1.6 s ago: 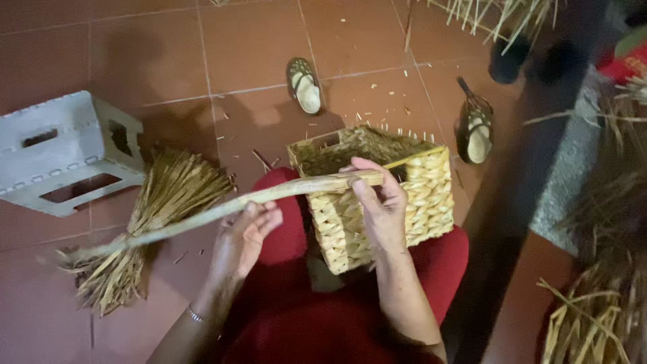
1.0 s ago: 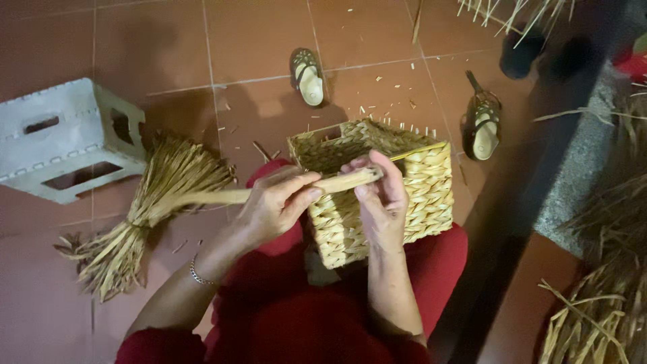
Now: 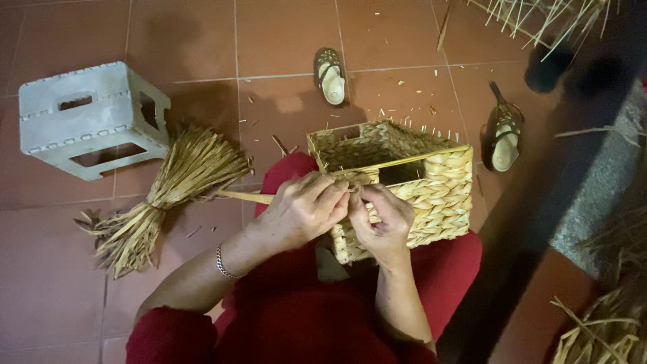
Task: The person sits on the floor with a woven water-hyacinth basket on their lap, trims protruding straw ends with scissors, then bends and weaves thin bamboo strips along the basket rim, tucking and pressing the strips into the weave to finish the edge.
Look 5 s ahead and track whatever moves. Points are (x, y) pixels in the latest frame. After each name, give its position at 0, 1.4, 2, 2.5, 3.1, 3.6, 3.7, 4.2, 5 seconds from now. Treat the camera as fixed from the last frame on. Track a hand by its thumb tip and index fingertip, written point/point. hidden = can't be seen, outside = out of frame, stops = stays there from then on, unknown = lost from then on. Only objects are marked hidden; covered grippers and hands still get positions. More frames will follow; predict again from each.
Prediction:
long flat water-hyacinth strip: (283, 199) (302, 222) (336, 186) (301, 207) (348, 202) (360, 227) (352, 244) (391, 241) (406, 232)
left hand: (343, 200)/(343, 185) (321, 189)/(321, 190) (332, 186)/(331, 190) (295, 150)/(297, 157) (337, 218)/(349, 202) (357, 241)/(366, 242) (353, 252)/(361, 254) (330, 281)/(335, 286) (328, 285)/(341, 284)
right hand: (356, 195)/(359, 191) (339, 189)/(340, 191) (356, 180)/(353, 178) (363, 188)/(358, 189) (389, 180)/(379, 161) (411, 170)/(393, 178) (438, 170)/(413, 179) (547, 162)/(524, 154) (596, 130)/(570, 131)

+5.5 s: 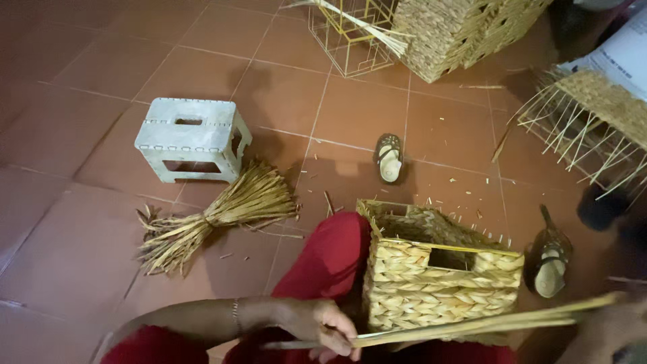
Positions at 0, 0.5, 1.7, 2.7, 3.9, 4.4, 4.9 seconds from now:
long flat water-hyacinth strip: (445, 331) (427, 342) (444, 306) (466, 258) (391, 302) (348, 227) (343, 246)
left hand: (345, 352)/(351, 361) (331, 348)/(338, 349) (378, 326)/(381, 330) (365, 269)/(374, 253) (341, 263)/(347, 266) (365, 246)/(373, 252) (314, 195)/(323, 201)
right hand: outside/(634, 274) outside/(640, 280) (457, 289)/(411, 293) (537, 314)/(519, 304) (406, 310)/(409, 298) (380, 274)/(377, 272) (375, 287)/(381, 286)

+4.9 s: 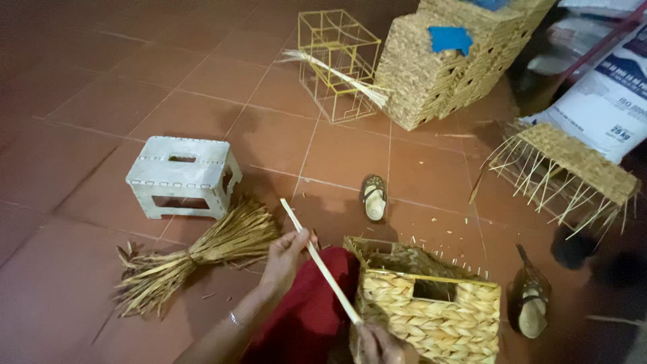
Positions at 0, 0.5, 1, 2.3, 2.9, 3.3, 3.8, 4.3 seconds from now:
long flat water-hyacinth strip: (332, 283) (364, 298) (398, 314) (371, 331) (367, 346) (363, 345) (405, 353) (443, 355)
left hand: (303, 232)/(312, 238) (303, 229)/(309, 231) (290, 214)/(298, 219) (362, 332)/(360, 334) (344, 345)/(336, 352) (318, 336)/(315, 334) (358, 330)/(362, 323) (372, 288)/(374, 278)
right hand: (363, 326)/(369, 326) (430, 343)/(435, 342) outside (405, 332)/(405, 329) (447, 334)/(448, 339) outside outside outside

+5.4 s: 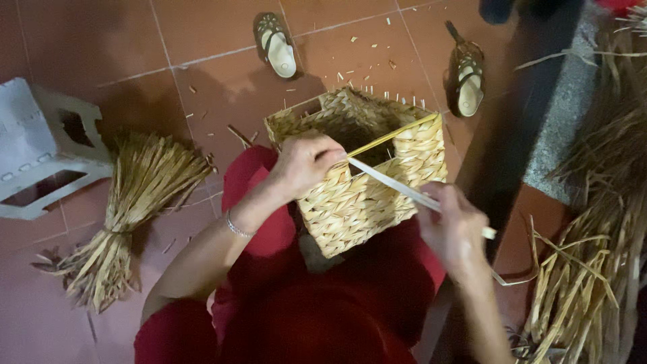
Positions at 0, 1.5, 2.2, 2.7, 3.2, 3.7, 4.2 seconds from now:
woven water-hyacinth basket: (359, 170) (353, 170) (369, 166) (375, 176) (382, 179) (374, 177) (373, 178)
long flat water-hyacinth strip: (414, 195) (362, 164) (403, 183) (483, 267) (498, 307) (300, 314) (265, 157)
left hand: (344, 155)/(341, 152) (344, 170)/(356, 136) (365, 160)/(370, 134) (402, 216)/(403, 189) (396, 231)/(404, 199) (377, 200)/(382, 194) (257, 134)/(266, 141)
right hand: (416, 194)/(428, 190) (369, 164)/(372, 161) (410, 220)/(420, 212) (506, 294)/(504, 292) outside/(525, 349) (398, 250)/(388, 256) (399, 210)/(414, 217)

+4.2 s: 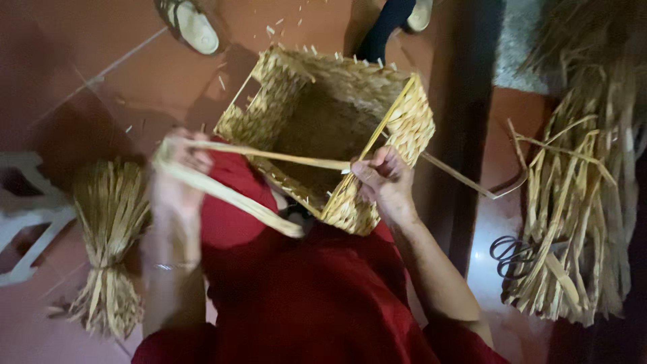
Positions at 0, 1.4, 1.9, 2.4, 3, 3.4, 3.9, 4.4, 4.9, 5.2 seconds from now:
long flat water-hyacinth strip: (192, 157) (183, 158) (244, 166) (235, 187) (223, 156) (230, 178) (240, 186) (239, 189) (236, 174) (228, 185)
left hand: (178, 133)/(191, 137) (113, 122)/(134, 111) (322, 164)/(319, 156) (327, 172)/(328, 164) (339, 176)/(339, 171) (338, 177)/(340, 173) (329, 169)/(339, 167) (336, 174)/(342, 171) (340, 170)/(342, 170) (337, 173)/(341, 163)
right hand: (356, 164)/(374, 166) (352, 184)/(361, 168) (349, 179)/(362, 170) (349, 178)/(361, 169) (347, 181)/(360, 172) (350, 181)/(364, 172) (350, 182)/(358, 176) (347, 186)/(351, 178) (354, 203)/(362, 200) (380, 204)/(380, 202)

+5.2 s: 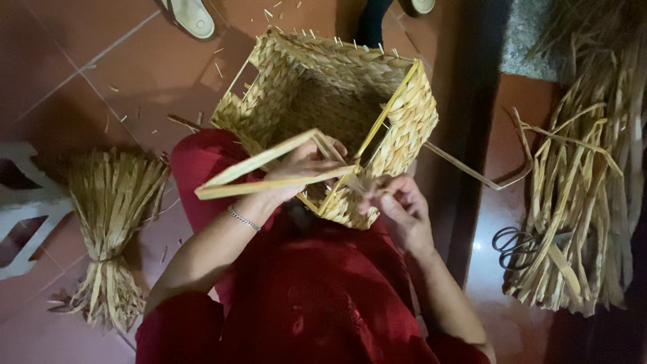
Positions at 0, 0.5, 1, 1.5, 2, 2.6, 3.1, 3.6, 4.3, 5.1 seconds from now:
long flat water-hyacinth strip: (227, 177) (420, 240) (432, 251) (386, 211) (354, 210) (375, 232) (323, 190) (258, 134) (198, 117) (230, 148)
left hand: (339, 164)/(343, 154) (340, 169)/(344, 153) (337, 172)/(335, 161) (343, 165)/(334, 162) (337, 176)/(331, 176) (340, 184)/(336, 169) (332, 155)/(333, 167) (195, 84)/(199, 86) (124, 67)/(40, 49) (274, 139)/(274, 129)
right hand: (383, 196)/(383, 195) (528, 317)/(527, 314) (537, 308)/(522, 307) (424, 223)/(427, 211) (347, 212)/(357, 220) (376, 219)/(361, 229) (360, 169)/(366, 152) (369, 175)/(366, 163) (346, 184)/(360, 161) (339, 202)/(346, 177)

